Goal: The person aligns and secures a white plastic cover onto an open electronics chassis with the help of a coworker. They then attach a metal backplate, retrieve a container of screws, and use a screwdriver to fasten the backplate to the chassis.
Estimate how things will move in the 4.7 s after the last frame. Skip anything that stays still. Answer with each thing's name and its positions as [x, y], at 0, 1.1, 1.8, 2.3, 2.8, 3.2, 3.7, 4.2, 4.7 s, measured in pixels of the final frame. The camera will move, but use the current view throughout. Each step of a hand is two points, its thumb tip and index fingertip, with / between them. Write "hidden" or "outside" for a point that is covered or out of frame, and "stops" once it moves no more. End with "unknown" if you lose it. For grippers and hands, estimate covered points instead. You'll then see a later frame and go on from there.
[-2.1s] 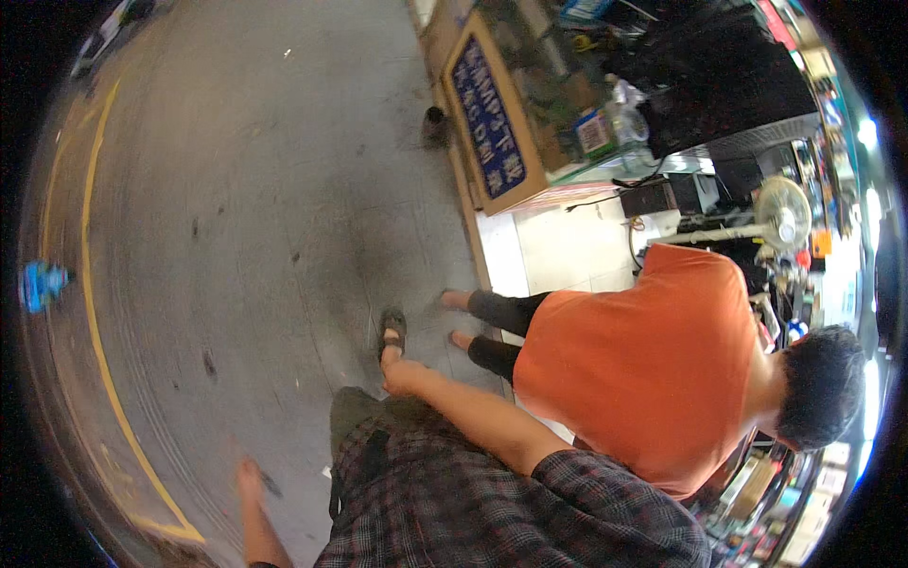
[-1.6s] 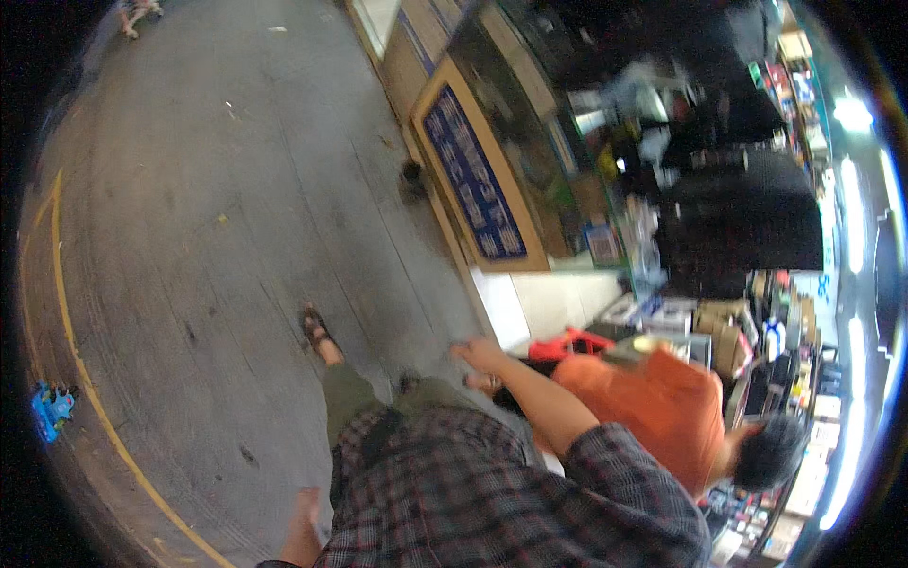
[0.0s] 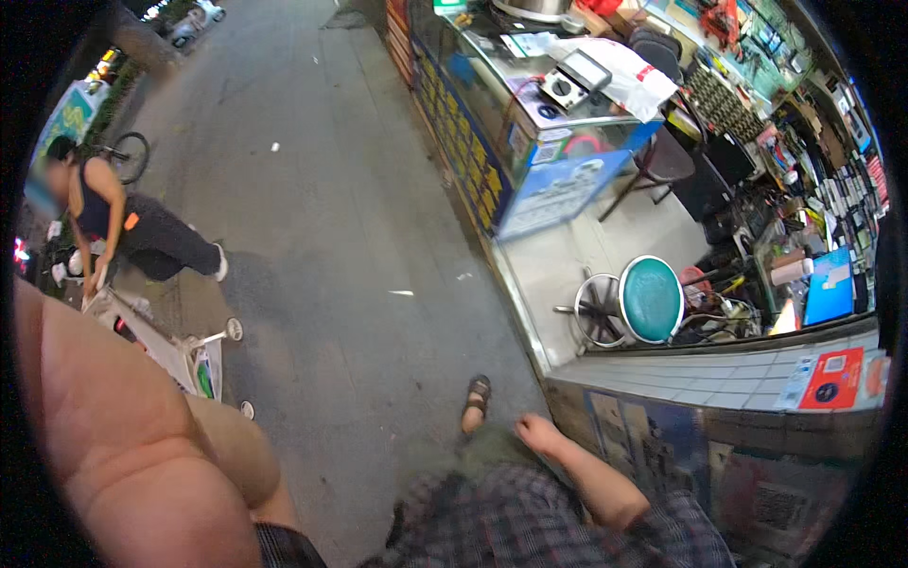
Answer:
green QR code sign: [451, 6] [451, 6] [451, 6] outside outside stops
small clear cup of tiny screws: hidden [579, 3] hidden hidden hidden hidden [592, 12] [560, 9] [531, 1]
right hand: [515, 438]/[518, 438] [425, 98]/[427, 101] [434, 1]/outside outside outside outside [588, 14]/[613, 21] [549, 13]/[576, 18] [542, 6]/[558, 18]

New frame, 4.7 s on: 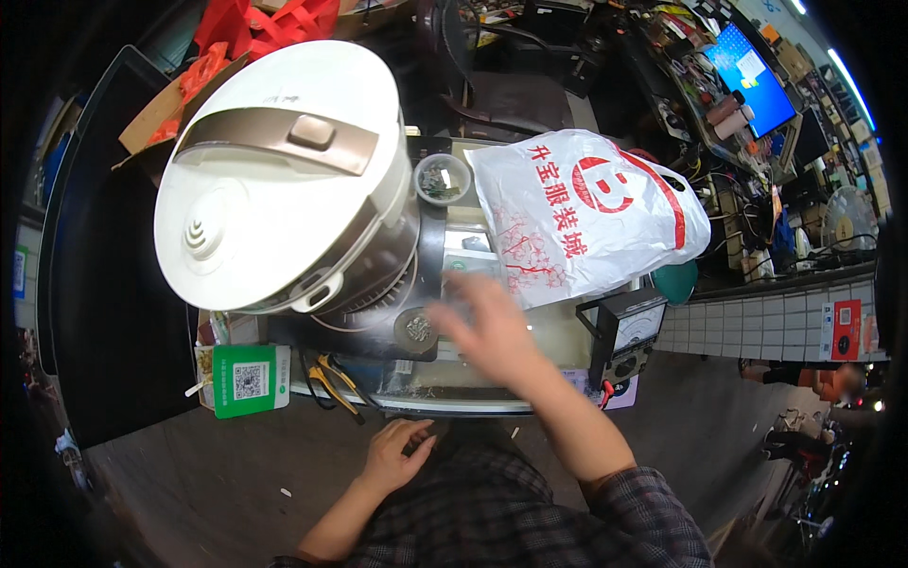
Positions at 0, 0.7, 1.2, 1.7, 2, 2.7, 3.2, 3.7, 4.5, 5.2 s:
clear plastic tub of screws and mixed parts: [441, 179] [459, 188] [497, 315] [542, 492] [598, 516] [612, 527] [641, 551] [692, 504] [755, 467] [794, 425]
left hand: [433, 439]/[432, 422] [421, 452]/[418, 437] [439, 455]/[450, 427] [507, 461]/[531, 464] [566, 489]/[579, 482] [598, 504]/[601, 509] [636, 530]/[630, 536] [691, 488]/[678, 494] [756, 456]/[747, 459] [793, 417]/[788, 420]
right hand: [434, 305]/[454, 272] [477, 167]/[469, 188] [542, 315]/[526, 335] [543, 494]/[544, 498] [575, 515]/[595, 503] [610, 534]/[611, 528] [637, 563]/[639, 556] [629, 540]/[621, 538] [735, 499]/[732, 497] [829, 468]/[832, 465]

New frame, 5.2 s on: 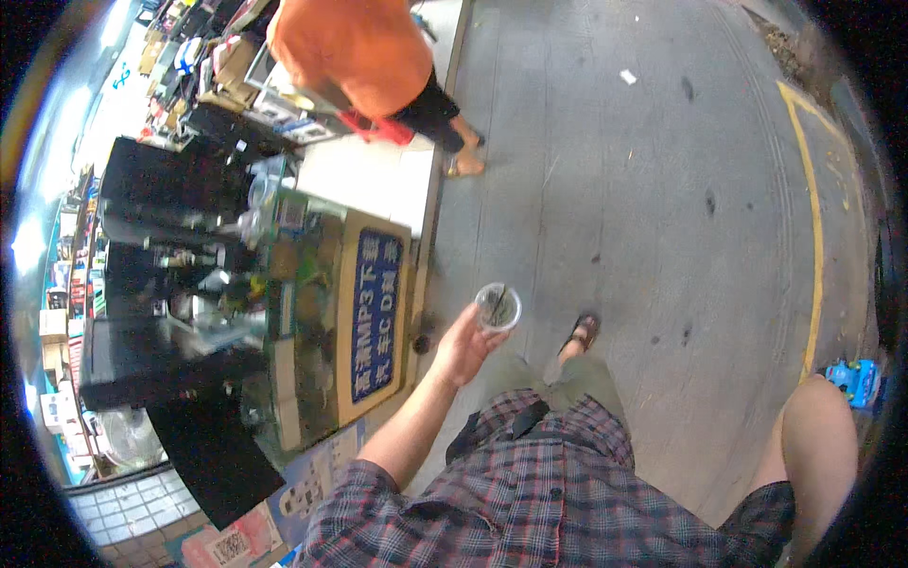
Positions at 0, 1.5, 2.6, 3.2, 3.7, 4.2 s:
clear plastic tub of screws and mixed parts: [497, 307] outside outside stops
left hand: [472, 312]/[492, 301] outside outside/[353, 2] outside outside outside
right hand: [814, 410]/[849, 352] outside outside outside outside outside

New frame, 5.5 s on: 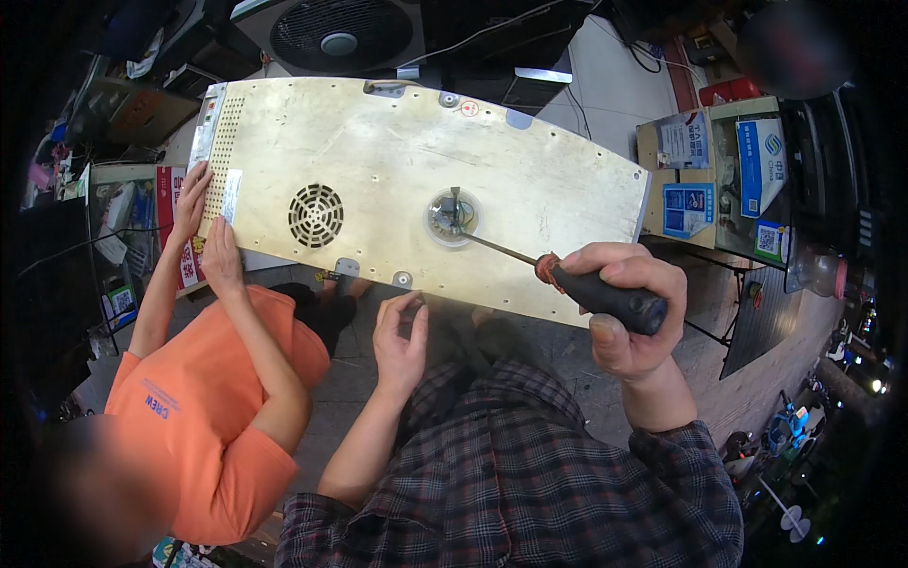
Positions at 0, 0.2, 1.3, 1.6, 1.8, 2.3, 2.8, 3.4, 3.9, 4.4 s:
long screwdriver with black and red handle: [548, 268] [545, 266] [651, 278] [661, 275] [651, 275] [656, 278] [666, 278] [658, 286] [604, 260] [584, 259]
thin dark metal rod with flat end: [455, 203] [455, 203] [456, 211] [404, 208] [372, 198] stops
small green circuit piece: hidden hidden hidden [442, 226] [442, 226] [442, 226] [395, 209] [406, 214] [415, 219] [415, 219]
small black square component: hidden hidden hidden [453, 205] [453, 205] [453, 205] [453, 205] [448, 205] [393, 220] [394, 220]
left hand: [423, 312]/[417, 295] [424, 311]/[418, 295] [441, 205]/[441, 192] [379, 203]/[376, 195] [348, 189]/[348, 186] [430, 241]/[436, 224] [395, 223]/[390, 210] [441, 213]/[434, 197] [390, 232]/[378, 220] [424, 275]/[431, 268]
right hand: [574, 335]/[608, 267] [574, 332]/[610, 263] [699, 370]/[712, 290] [716, 364]/[721, 286] [714, 358]/[716, 279] [710, 359]/[718, 285] [712, 355]/[718, 287] [699, 369]/[708, 297] [616, 339]/[649, 272] [611, 338]/[646, 269]

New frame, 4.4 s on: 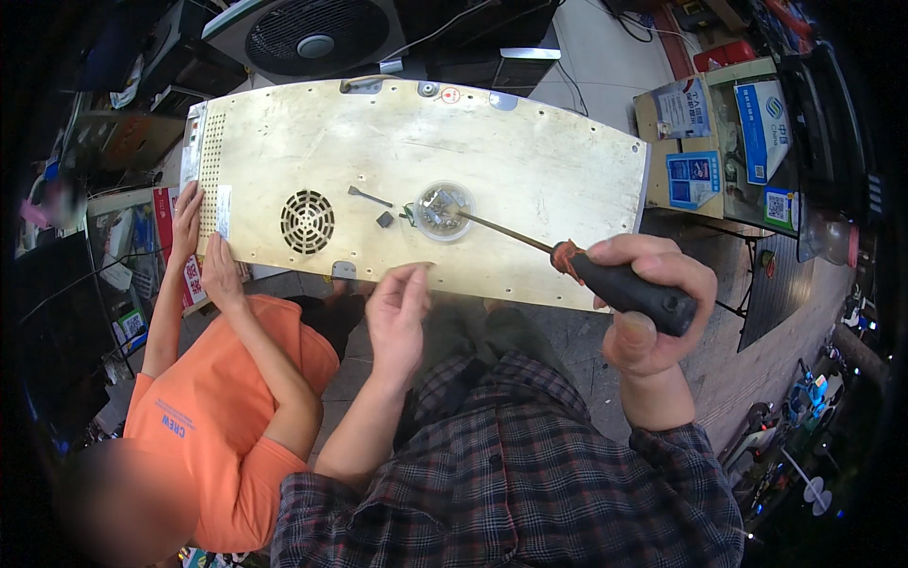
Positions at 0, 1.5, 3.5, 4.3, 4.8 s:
long screwdriver with black and red handle: [563, 257] [747, 345] [763, 201] [756, 192] [783, 141]
small metal screw: hidden [652, 255] [717, 144] [707, 140] [772, 156]
left hand: [421, 271]/[428, 263] [566, 226]/[584, 222] [636, 176]/[612, 132] [637, 175]/[613, 132] [642, 172]/[621, 129]
right hand: [611, 334]/[647, 255] [762, 398]/[802, 368] [784, 234]/[814, 229] [774, 217]/[806, 209] [778, 132]/[790, 116]

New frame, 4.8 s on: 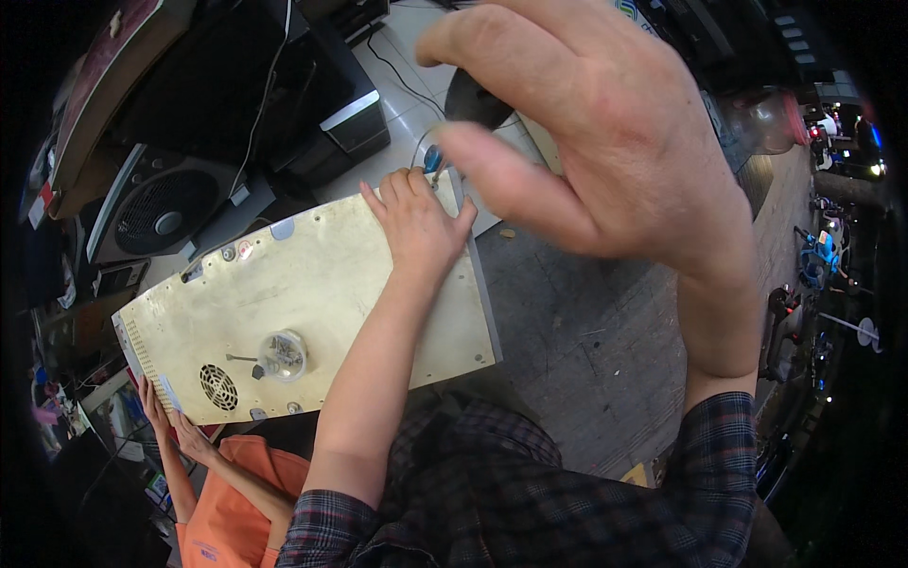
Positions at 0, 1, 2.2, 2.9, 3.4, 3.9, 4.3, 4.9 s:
long screwdriver with black and red handle: [457, 125] [501, 158] [437, 166] [437, 154] [453, 150] [451, 160] [439, 158] [432, 178]
small metal screw: [434, 187] [496, 214] [408, 226] [397, 205] [421, 226] [443, 245] [430, 244] [427, 259]
right hand: [427, 124]/[450, 55] [466, 171]/[559, 88] [430, 186]/[407, 18] [446, 138]/[430, 2] [454, 101]/outside [459, 108]/outside [441, 99]/outside [426, 126]/outside

